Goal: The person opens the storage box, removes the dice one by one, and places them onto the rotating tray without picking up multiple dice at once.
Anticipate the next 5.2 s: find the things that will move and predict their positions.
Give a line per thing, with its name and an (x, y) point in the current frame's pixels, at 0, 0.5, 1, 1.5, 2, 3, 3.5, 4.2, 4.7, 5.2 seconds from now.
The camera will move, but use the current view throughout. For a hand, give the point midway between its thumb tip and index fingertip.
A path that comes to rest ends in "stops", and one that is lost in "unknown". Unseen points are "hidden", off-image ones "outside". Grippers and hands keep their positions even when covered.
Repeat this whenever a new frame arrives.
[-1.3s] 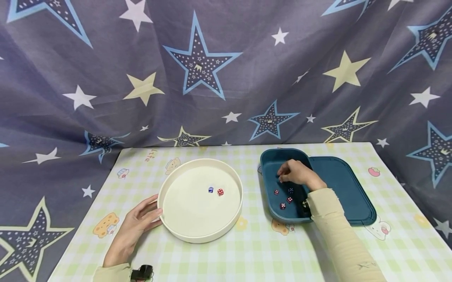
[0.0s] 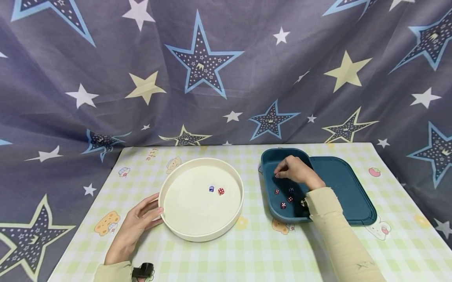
small red die: (275, 175) (270, 169) (261, 169) (251, 170) (239, 173) (217, 193) (211, 200) stops
right hand: (270, 175) (264, 168) (256, 168) (246, 168) (233, 172) (212, 192) (207, 198) (202, 199) (209, 189) (219, 179)

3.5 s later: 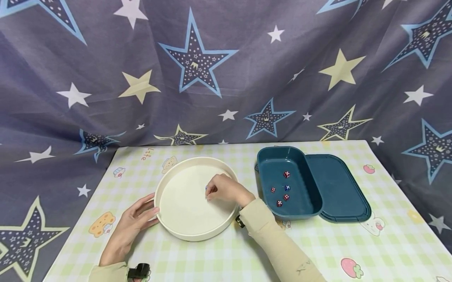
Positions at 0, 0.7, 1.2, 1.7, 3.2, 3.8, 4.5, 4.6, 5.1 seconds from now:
red die: (287, 175) (287, 175) (287, 175) (287, 175) hidden hidden hidden hidden (276, 178)
right hand: (203, 197) (198, 199) (205, 188) (215, 179) (255, 165) (265, 166) (270, 172) (271, 173) (269, 178)

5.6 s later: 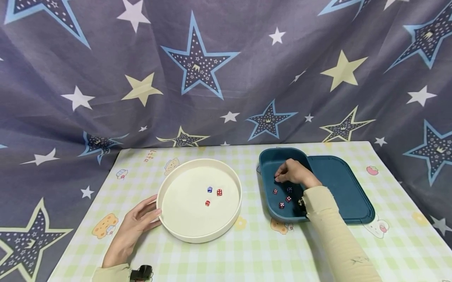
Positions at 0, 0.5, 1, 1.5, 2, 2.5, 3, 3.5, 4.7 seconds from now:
red die: (276, 179) (274, 173) (268, 168) (259, 167) (247, 167) (235, 171) (227, 174) (218, 176) (211, 181)
right hand: (270, 178) (267, 173) (262, 167) (253, 166) (241, 168) (229, 172) (220, 174) (212, 176) (208, 175)

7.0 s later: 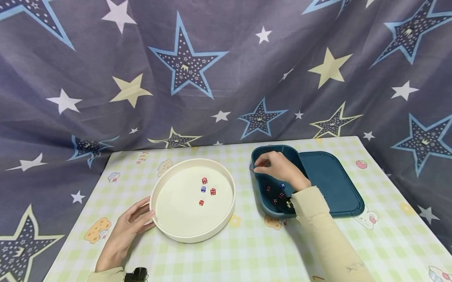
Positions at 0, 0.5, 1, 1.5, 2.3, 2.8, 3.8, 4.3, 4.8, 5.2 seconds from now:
small red die: (268, 188) (268, 188) (268, 188) (268, 188) (267, 189) (266, 189) (265, 181) (252, 179) (237, 183) (223, 191)
right hand: (249, 168) (254, 171) (260, 175) (261, 181) (259, 186) (260, 189) (259, 180) (245, 179) (230, 183) (217, 190)

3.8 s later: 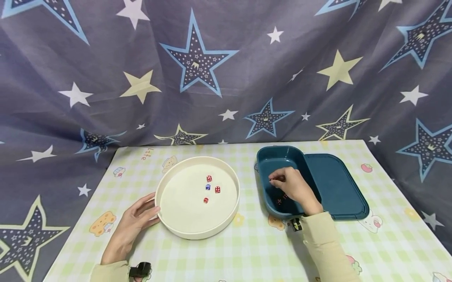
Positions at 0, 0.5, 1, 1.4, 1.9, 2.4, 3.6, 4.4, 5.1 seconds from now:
small red die: (270, 181) (258, 179) (243, 182) (229, 190) (219, 197) (217, 201) stops
right hand: (264, 180) (251, 178) (236, 182) (223, 188) (213, 195) (211, 200) (224, 190) (249, 186) (269, 187)

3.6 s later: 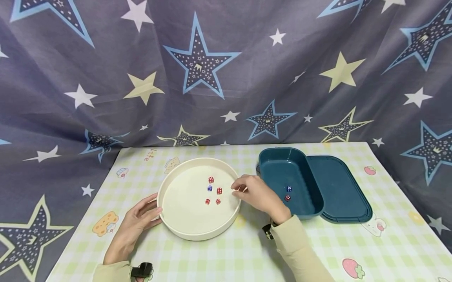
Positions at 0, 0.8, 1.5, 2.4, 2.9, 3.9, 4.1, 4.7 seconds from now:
red die: (281, 203) (281, 203) (281, 203) (280, 203) (280, 203) (276, 192) (274, 189) (258, 187)
right hand: (226, 191) (250, 187) (271, 189) (273, 201) (272, 202) (270, 191) (267, 188) (251, 187)

